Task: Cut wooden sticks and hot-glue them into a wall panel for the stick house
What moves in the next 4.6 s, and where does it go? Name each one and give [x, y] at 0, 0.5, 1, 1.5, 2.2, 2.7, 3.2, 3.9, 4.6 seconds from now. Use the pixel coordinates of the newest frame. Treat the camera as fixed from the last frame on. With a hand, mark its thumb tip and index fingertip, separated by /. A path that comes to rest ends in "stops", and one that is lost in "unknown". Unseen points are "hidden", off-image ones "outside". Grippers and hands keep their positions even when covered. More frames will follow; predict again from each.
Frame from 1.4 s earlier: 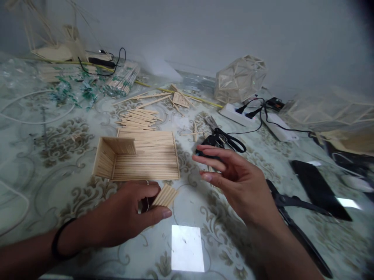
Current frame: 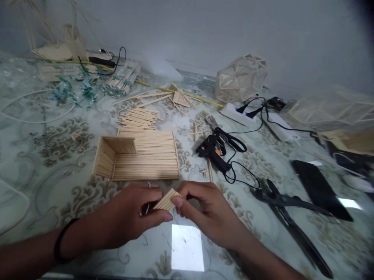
small wooden stick panel: [166, 202] [167, 204] [171, 204] [165, 202] [173, 194] [174, 188] [173, 187] [179, 181] [177, 183]
left hand: [168, 210]/[151, 218] [172, 219]/[159, 223] [170, 206]/[155, 222] [159, 213]/[150, 219] [166, 206]/[152, 221] [167, 203]/[153, 219] [167, 199]/[150, 213] [163, 195]/[150, 209] [156, 190]/[142, 208]
right hand: [170, 195]/[183, 215] [172, 196]/[185, 216] [175, 189]/[188, 210] [173, 191]/[187, 211] [184, 176]/[192, 199] [188, 172]/[193, 194] [188, 171]/[194, 193] [194, 167]/[198, 187] [197, 168]/[197, 192]

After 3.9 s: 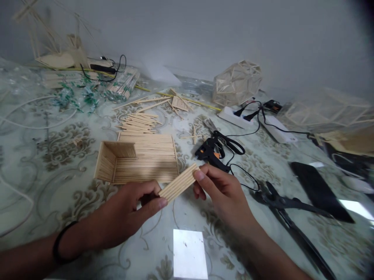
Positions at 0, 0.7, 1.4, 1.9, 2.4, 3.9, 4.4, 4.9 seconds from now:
small wooden stick panel: [178, 184] [176, 186] [174, 211] [171, 203] [169, 194] [161, 178] [162, 181] [165, 186]
black hot glue gun: [210, 153] [210, 153] [210, 153] [209, 150] [228, 141] [201, 197] [200, 195] [201, 186]
left hand: [163, 198]/[150, 212] [156, 193]/[142, 212] [165, 242]/[172, 179] [165, 234]/[159, 181] [168, 226]/[156, 169] [168, 213]/[151, 154] [169, 213]/[156, 158] [167, 218]/[161, 161]
right hand: [192, 170]/[197, 189] [195, 171]/[196, 195] [180, 180]/[188, 205] [209, 157]/[212, 150] [221, 151]/[219, 148] [193, 214]/[186, 211] [190, 211]/[187, 209] [189, 197]/[190, 200]

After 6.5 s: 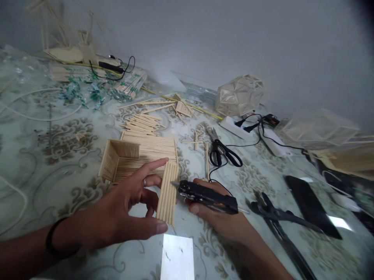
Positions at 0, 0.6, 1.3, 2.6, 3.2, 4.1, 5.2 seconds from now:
small wooden stick panel: [168, 197] [167, 194] [169, 189] [168, 192] [166, 191] [167, 186] [169, 189]
black hot glue gun: [206, 196] [205, 195] [208, 210] [212, 196] [213, 196] [221, 211] [218, 205]
right hand: [182, 208]/[196, 210] [180, 203]/[195, 206] [182, 224]/[195, 221] [180, 200]/[199, 204] [187, 211]/[192, 209] [199, 236]/[199, 222] [193, 219]/[187, 192]

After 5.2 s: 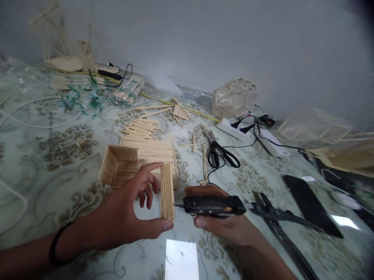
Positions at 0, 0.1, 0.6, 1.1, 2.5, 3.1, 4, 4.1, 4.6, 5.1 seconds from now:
small wooden stick panel: [167, 192] [168, 192] [169, 197] [170, 200] [173, 209] [173, 220] [168, 216] [166, 207] [168, 218] [171, 256]
black hot glue gun: [212, 205] [212, 206] [212, 201] [214, 196] [217, 187] [194, 174] [205, 167] stops
short wooden stick: hidden hidden hidden hidden hidden hidden [143, 129] [151, 127] [188, 188] [172, 202]
left hand: [167, 222]/[163, 166] [166, 222]/[163, 166] [165, 227]/[164, 169] [165, 229]/[166, 170] [167, 243]/[171, 175] [173, 274]/[168, 198] [169, 277]/[168, 190] [167, 257]/[166, 186] [157, 259]/[169, 186] outside/[177, 226]
right hand: [192, 221]/[186, 194] [191, 220]/[186, 193] [190, 213]/[186, 191] [190, 204]/[184, 190] [192, 189]/[192, 186] [194, 152]/[192, 155] [139, 130]/[141, 122] [150, 128]/[151, 121] [197, 191]/[204, 190] [173, 189]/[173, 184]

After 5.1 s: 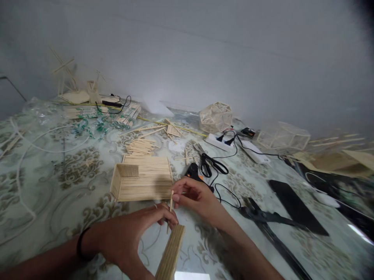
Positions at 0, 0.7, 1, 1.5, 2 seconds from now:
small wooden stick panel: [171, 254] [161, 239] [163, 209] [163, 200] [163, 202]
short wooden stick: [170, 208] [168, 203] [185, 195] [171, 201] [170, 202]
left hand: outside/[176, 229] outside/[176, 216] [161, 238]/[162, 184] [165, 223]/[161, 178] [163, 226]/[163, 179]
right hand: [170, 196]/[171, 194] [168, 243]/[166, 177] [183, 224]/[184, 166] [168, 231]/[174, 171] [167, 235]/[171, 174]

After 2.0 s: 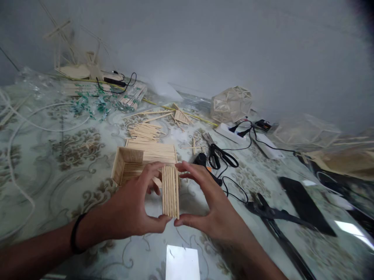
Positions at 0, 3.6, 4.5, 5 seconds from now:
small wooden stick panel: [169, 192] [186, 193] [172, 194] [172, 199]
short wooden stick: [178, 193] [195, 194] [180, 194] [181, 198]
left hand: [168, 215]/[170, 168] outside/[135, 249] [158, 217]/[175, 175] [162, 220]/[179, 172]
right hand: [171, 226]/[182, 163] [180, 225]/[202, 157] [175, 237]/[187, 164] [176, 236]/[191, 165]

